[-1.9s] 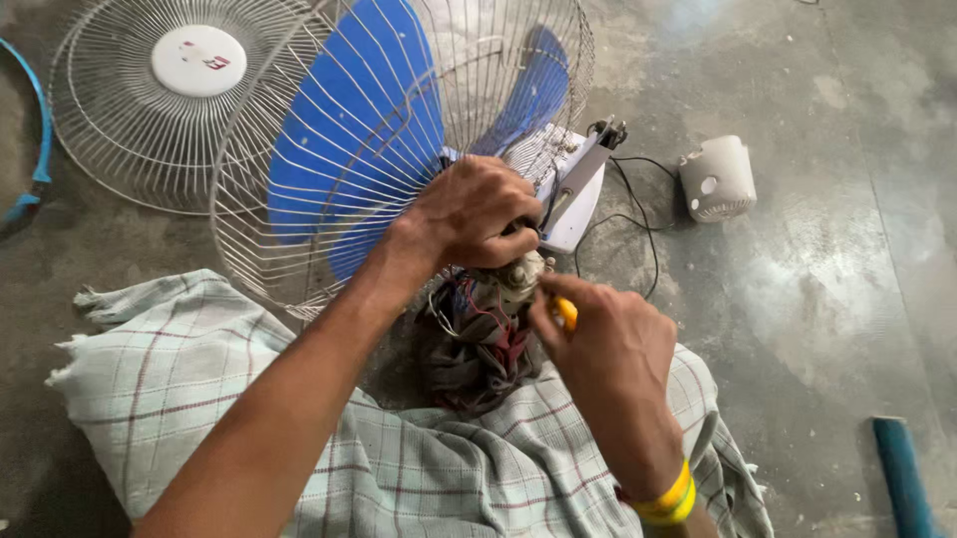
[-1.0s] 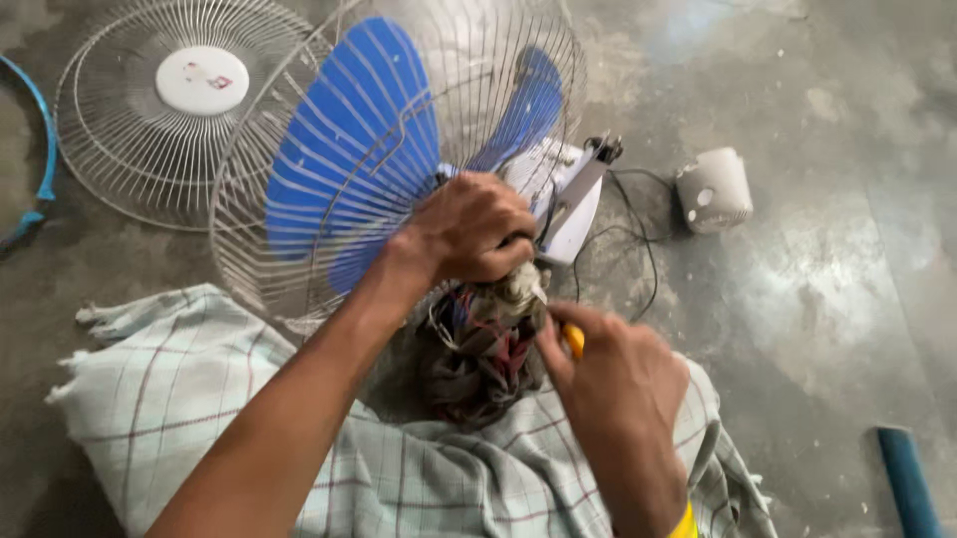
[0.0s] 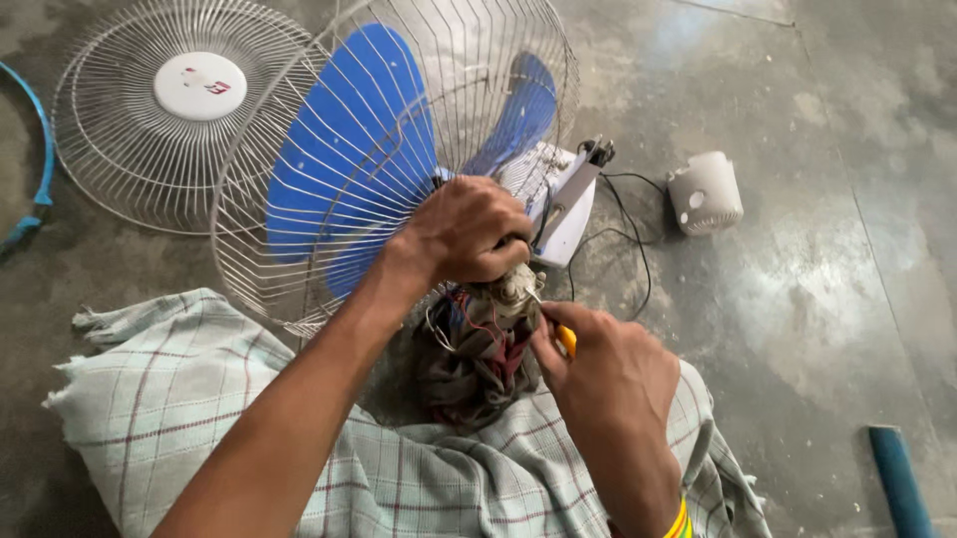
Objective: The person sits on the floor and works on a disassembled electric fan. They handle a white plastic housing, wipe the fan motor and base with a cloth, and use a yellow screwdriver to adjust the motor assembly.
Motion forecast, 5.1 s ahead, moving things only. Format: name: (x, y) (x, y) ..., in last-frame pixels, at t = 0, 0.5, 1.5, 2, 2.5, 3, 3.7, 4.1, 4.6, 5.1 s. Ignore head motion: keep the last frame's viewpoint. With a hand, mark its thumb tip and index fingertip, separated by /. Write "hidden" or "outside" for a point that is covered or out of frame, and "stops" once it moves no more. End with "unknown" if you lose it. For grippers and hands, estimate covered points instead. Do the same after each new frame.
yellow-handled screwdriver: (562, 333) (566, 327) (611, 226) (613, 247) (574, 215) (563, 224) (551, 225) (571, 204) (566, 217) (551, 204)
left hand: (518, 236)/(500, 239) (514, 237)/(494, 239) (519, 233)/(492, 243) (524, 239)/(533, 222) (530, 206)/(538, 182) (534, 208)/(543, 180) (540, 201)/(541, 181) (538, 206)/(541, 185) (532, 197)/(545, 166) unknown
right hand: (530, 314)/(543, 295) (533, 313)/(540, 293) (578, 245)/(576, 225) (636, 257)/(622, 226) (589, 205)/(596, 163) (581, 210)/(592, 168) (569, 211)/(572, 169) (581, 206)/(584, 159) (574, 215)/(585, 177) (560, 203)/(581, 177)

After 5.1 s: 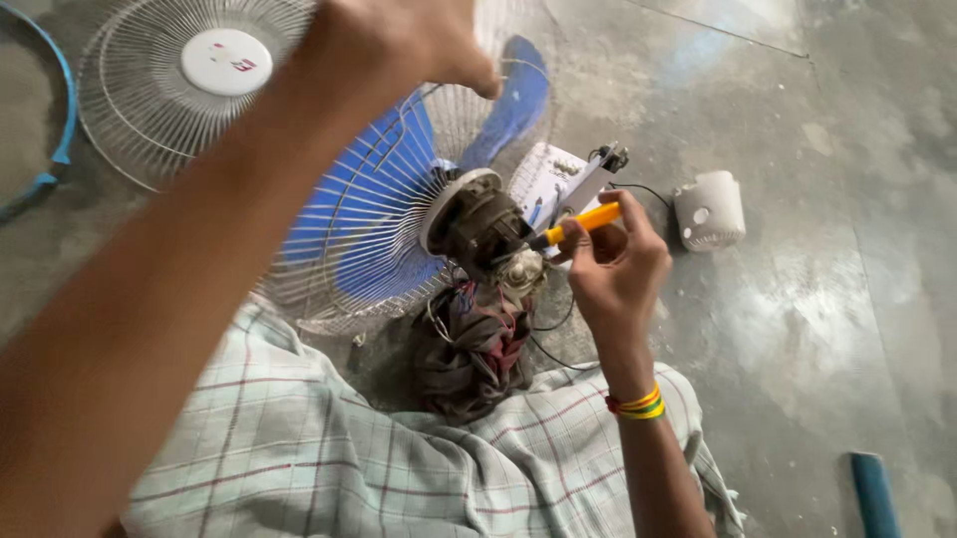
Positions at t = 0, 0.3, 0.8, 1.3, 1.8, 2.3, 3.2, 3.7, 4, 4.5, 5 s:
yellow-handled screwdriver: (565, 229) (571, 227) (561, 240) (558, 243) (563, 241) (560, 246) (605, 275) (589, 345) (619, 313) (608, 292) (608, 286)
right hand: (574, 228)/(597, 205) (586, 218)/(599, 182) (572, 225)/(586, 191) (570, 231)/(582, 198) (576, 227)/(589, 191) (571, 226)/(584, 190) (597, 272)/(634, 256) (583, 351)/(621, 336) (621, 319)/(646, 296) (620, 289)/(635, 261) (614, 286)/(628, 261)

